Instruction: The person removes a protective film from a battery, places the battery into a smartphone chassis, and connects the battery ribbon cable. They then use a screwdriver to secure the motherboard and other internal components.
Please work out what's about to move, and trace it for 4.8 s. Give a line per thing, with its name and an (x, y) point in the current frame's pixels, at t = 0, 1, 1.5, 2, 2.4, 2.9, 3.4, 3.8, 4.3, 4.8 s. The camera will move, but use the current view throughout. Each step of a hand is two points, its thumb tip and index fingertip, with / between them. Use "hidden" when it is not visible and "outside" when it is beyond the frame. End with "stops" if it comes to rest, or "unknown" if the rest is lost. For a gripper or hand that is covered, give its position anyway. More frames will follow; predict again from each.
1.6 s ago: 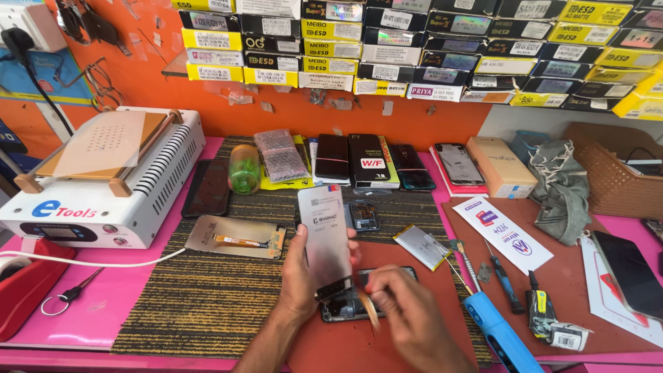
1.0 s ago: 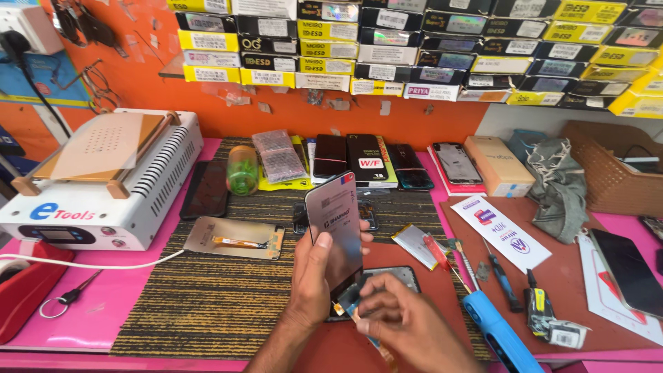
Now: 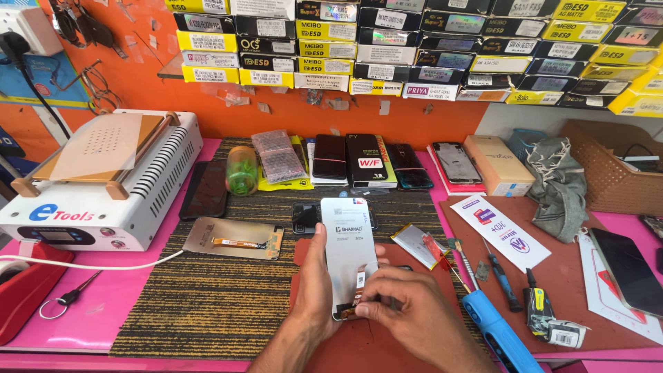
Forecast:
replacement phone display panel: (349, 256) (331, 244) (322, 248) (325, 251) (327, 248) (342, 257) (355, 262) (359, 263) (364, 259) (362, 247)
left hand: (314, 228)/(368, 236) (298, 224)/(351, 226) (307, 239)/(334, 222) (309, 241)/(340, 226) (313, 244)/(338, 226) (314, 232)/(366, 242) (324, 233)/(373, 246) (332, 236)/(379, 254) (338, 233)/(382, 253) (337, 225)/(383, 247)
right hand: (358, 313)/(365, 302) (378, 318)/(371, 315) (372, 329)/(368, 309) (365, 326)/(360, 318) (391, 291)/(390, 283) (365, 317)/(370, 300) (361, 316)/(368, 305) (363, 314)/(373, 309) (358, 311)/(379, 297) (357, 281)/(389, 281)

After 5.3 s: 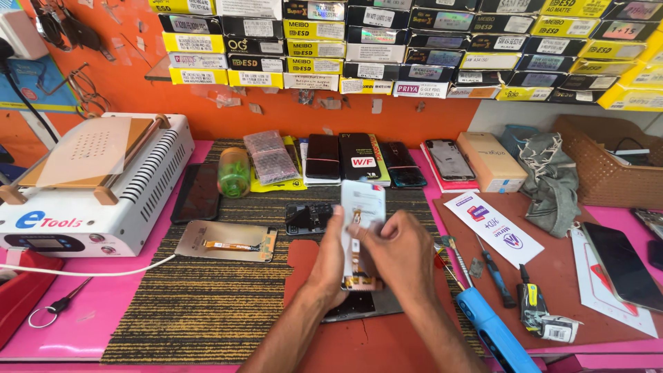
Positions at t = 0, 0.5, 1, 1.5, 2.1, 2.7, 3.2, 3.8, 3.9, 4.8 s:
replacement phone display panel: (363, 235) (378, 263) (424, 252) (398, 272) (380, 267) (381, 267) (380, 252) (369, 273) (363, 286) hidden
smartphone chassis: (365, 304) (365, 304) (368, 291) (339, 258) (356, 253) (361, 255) (361, 251) (369, 268) (363, 279) (345, 293)
left hand: (338, 209)/(382, 224) (375, 246)/(391, 246) (336, 330)/(341, 244) (326, 251)/(328, 207) (361, 268)/(353, 210) (367, 283)/(358, 215) (361, 274)/(368, 226) (325, 278)/(340, 267) (315, 287)/(338, 276) (333, 326)/(329, 298)
right hand: (354, 229)/(388, 236) (404, 259)/(381, 227) (419, 283)/(417, 204) (392, 301)/(399, 214) (375, 295)/(381, 218) (369, 304)/(369, 239) (359, 290)/(364, 236) (405, 278)/(400, 265) (402, 295)/(395, 281) (357, 306)/(346, 297)

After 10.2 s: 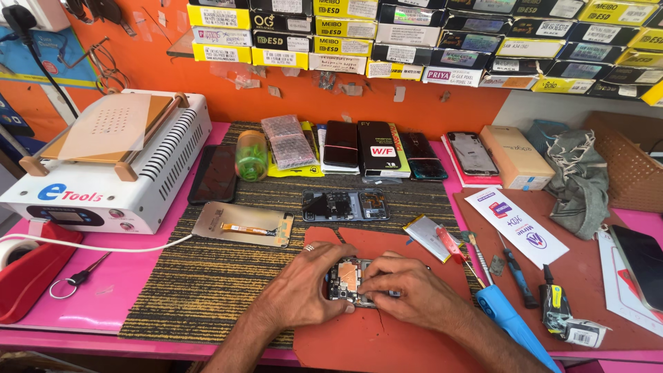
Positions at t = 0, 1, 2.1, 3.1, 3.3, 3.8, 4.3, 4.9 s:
smartphone chassis: (359, 283) (382, 286) (380, 286) (367, 286) (384, 285) stops
silver phone battery: (430, 237) (430, 237) (430, 237) (430, 237) (430, 237) (430, 237) (435, 237) (418, 223)
blue electric rotary tool: (514, 325) (514, 325) (514, 325) (514, 325) (514, 325) (513, 261) (502, 247) (489, 230)
left hand: (352, 313)/(352, 250) (349, 316)/(358, 263) (353, 313)/(356, 249) (352, 313)/(361, 267) (353, 313)/(362, 289) (352, 312)/(361, 290) (354, 310)/(358, 246) (351, 314)/(364, 265)
right hand: (375, 299)/(362, 293) (429, 251)/(438, 216) (395, 294)/(401, 283) (365, 286)/(379, 273) (453, 285)/(470, 258) (495, 246)/(501, 231) (438, 228)/(448, 200) (415, 233)/(423, 223)

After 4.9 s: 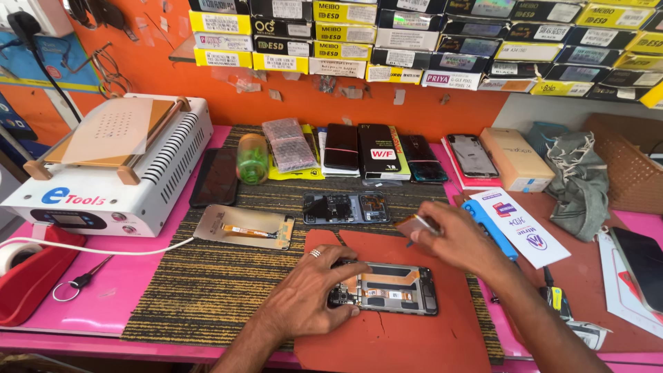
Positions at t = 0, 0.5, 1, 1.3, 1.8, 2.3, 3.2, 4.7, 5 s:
silver phone battery: (416, 226) (407, 284) (401, 287) (392, 286) (388, 287) (388, 286) (388, 288) (394, 288) (394, 288)
left hand: (351, 317)/(365, 268) (353, 313)/(354, 254) (352, 313)/(353, 252) (355, 314)/(356, 252) (353, 315)/(355, 253) (353, 316)/(355, 254) (355, 314)/(361, 274) (355, 314)/(346, 255) (352, 313)/(344, 259)
right hand: (415, 235)/(423, 226) (411, 308)/(397, 269) (402, 312)/(387, 281) (396, 311)/(381, 284) (390, 312)/(376, 283) (389, 311)/(374, 283) (390, 311)/(376, 287) (368, 263)/(371, 260) (366, 265)/(370, 262)

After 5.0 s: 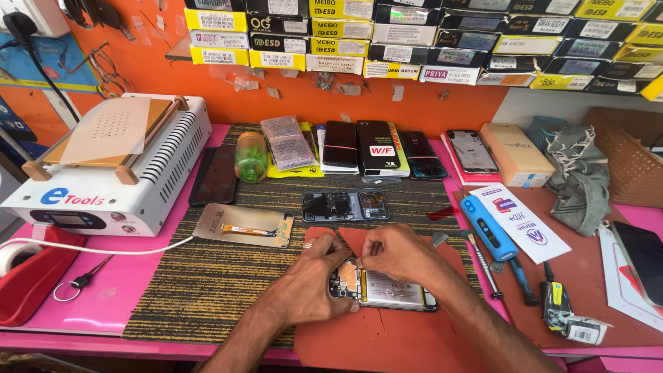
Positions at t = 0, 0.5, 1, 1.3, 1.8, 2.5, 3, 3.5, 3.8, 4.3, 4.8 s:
smartphone chassis: (382, 287) (384, 284) (381, 284) (381, 284) (381, 284) (389, 266) (383, 279) (391, 284) stops
silver phone battery: (394, 289) (394, 289) (394, 289) (394, 289) (394, 289) (401, 269) (384, 283) (390, 293) stops
black motherboard cover: (328, 205) (328, 205) (337, 203) (345, 202) (368, 195) (420, 201) (401, 232) (395, 249) (384, 249) (379, 251) (378, 248)
left hand: (351, 310)/(343, 256) (351, 309)/(350, 256) (339, 212)/(321, 207) (349, 216)/(321, 183) (362, 226)/(346, 209) (368, 251)/(369, 227) (381, 232)/(382, 227) (370, 234)/(372, 228) (358, 235)/(361, 230) (362, 238)/(364, 232) (326, 203)/(335, 202)
right hand: (365, 261)/(369, 258) (379, 240)/(377, 239) (378, 208)/(378, 209) (365, 207)/(366, 200) (389, 196)/(385, 187) (436, 191)/(435, 179) (424, 222)/(426, 220) (415, 236)/(412, 234) (398, 238)/(394, 234) (389, 237)/(393, 233) (480, 264)/(487, 254)

